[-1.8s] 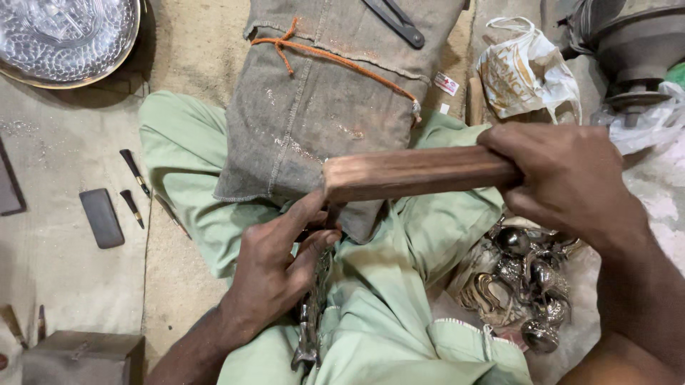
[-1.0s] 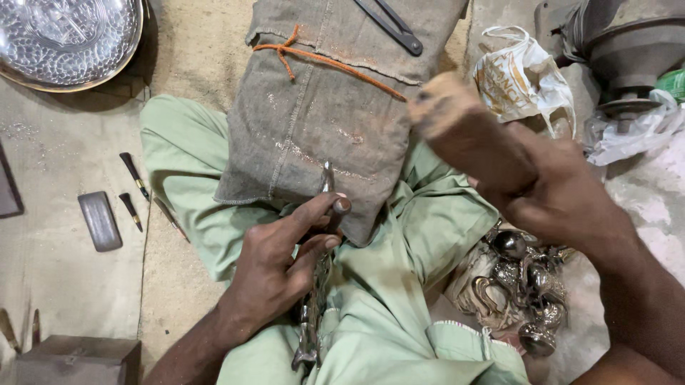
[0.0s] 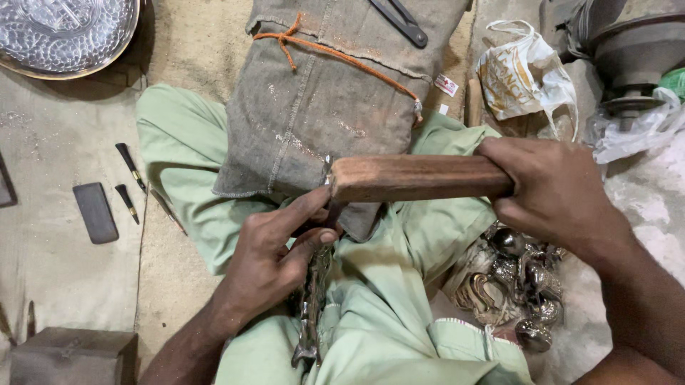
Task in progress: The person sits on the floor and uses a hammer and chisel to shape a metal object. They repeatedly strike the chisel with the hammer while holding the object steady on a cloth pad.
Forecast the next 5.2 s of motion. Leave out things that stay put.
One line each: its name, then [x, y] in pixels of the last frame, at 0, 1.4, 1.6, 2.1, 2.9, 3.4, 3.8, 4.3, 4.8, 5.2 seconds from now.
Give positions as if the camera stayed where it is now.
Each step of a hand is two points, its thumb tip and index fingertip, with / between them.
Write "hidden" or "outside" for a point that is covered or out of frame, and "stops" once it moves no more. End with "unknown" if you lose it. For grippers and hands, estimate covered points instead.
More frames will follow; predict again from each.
wooden mallet stick: [449, 178] [455, 150] [445, 160] [438, 159] [442, 164] [450, 169] [440, 168] [446, 171] [469, 154] [445, 164]
small metal chisel: [333, 212] [304, 204] [321, 211] [326, 213] [323, 215] [323, 225] [325, 231] [325, 228] [329, 219] [328, 217]
left hand: [329, 236]/[334, 185] [319, 232]/[308, 183] [324, 238]/[320, 190] [327, 238]/[322, 197] [305, 243]/[325, 186] [302, 246]/[324, 200] [313, 252]/[324, 209] [305, 253]/[324, 206] [313, 246]/[328, 198] [316, 243]/[332, 198]
right hand: [486, 191]/[489, 168] [486, 188]/[484, 146] [476, 182]/[475, 135] [472, 174]/[471, 133] [478, 173]/[469, 134] [480, 167]/[477, 134] [477, 174]/[467, 139] [473, 168]/[476, 138] [474, 163]/[474, 130] [473, 166]/[477, 138]

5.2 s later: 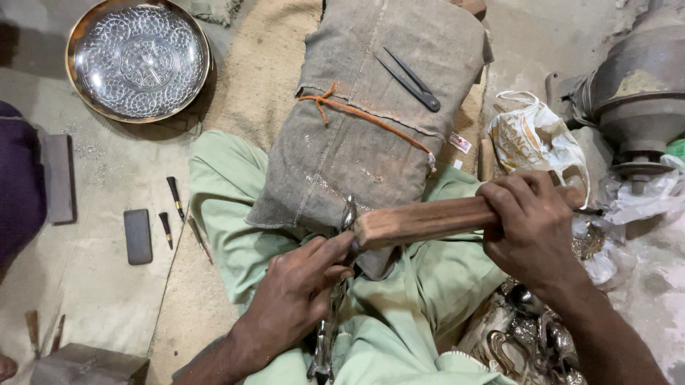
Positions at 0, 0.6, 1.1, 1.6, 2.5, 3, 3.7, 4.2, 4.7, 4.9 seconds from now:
wooden mallet stick: [460, 215] [485, 196] [473, 204] [465, 217] [458, 220] [509, 207] [531, 213] [519, 214] [542, 225] [478, 232]
small metal chisel: [350, 255] [351, 252] [353, 252] [350, 256] [346, 270] [351, 271] [356, 274] stops
left hand: [337, 278]/[356, 236] [330, 280]/[355, 233] [337, 276]/[356, 234] [329, 277]/[357, 232] [339, 286]/[350, 252] [340, 288]/[353, 253] [343, 292]/[357, 257] [344, 292]/[360, 254] stops
right hand: [487, 218]/[489, 193] [483, 220]/[486, 187] [481, 216]/[484, 185] [495, 220]/[487, 188] [498, 233]/[485, 195] [489, 222]/[490, 210] [497, 230]/[512, 201] [493, 226]/[505, 208] [490, 227]/[496, 218] [494, 223]/[498, 205]

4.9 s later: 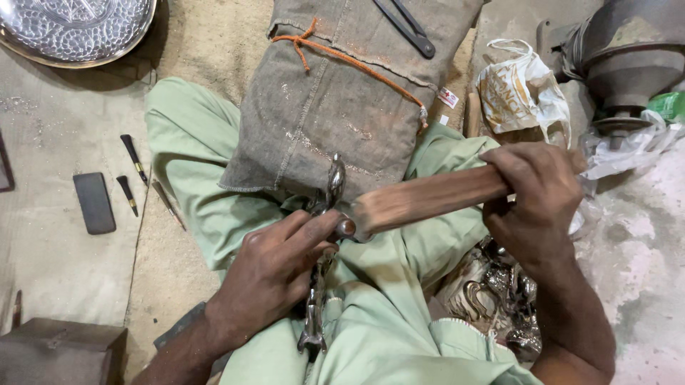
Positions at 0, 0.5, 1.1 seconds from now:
wooden mallet stick: [466, 189] [475, 188] [565, 169]
right hand: [482, 180]/[488, 160] [487, 183]/[499, 150] [484, 185]/[494, 166]

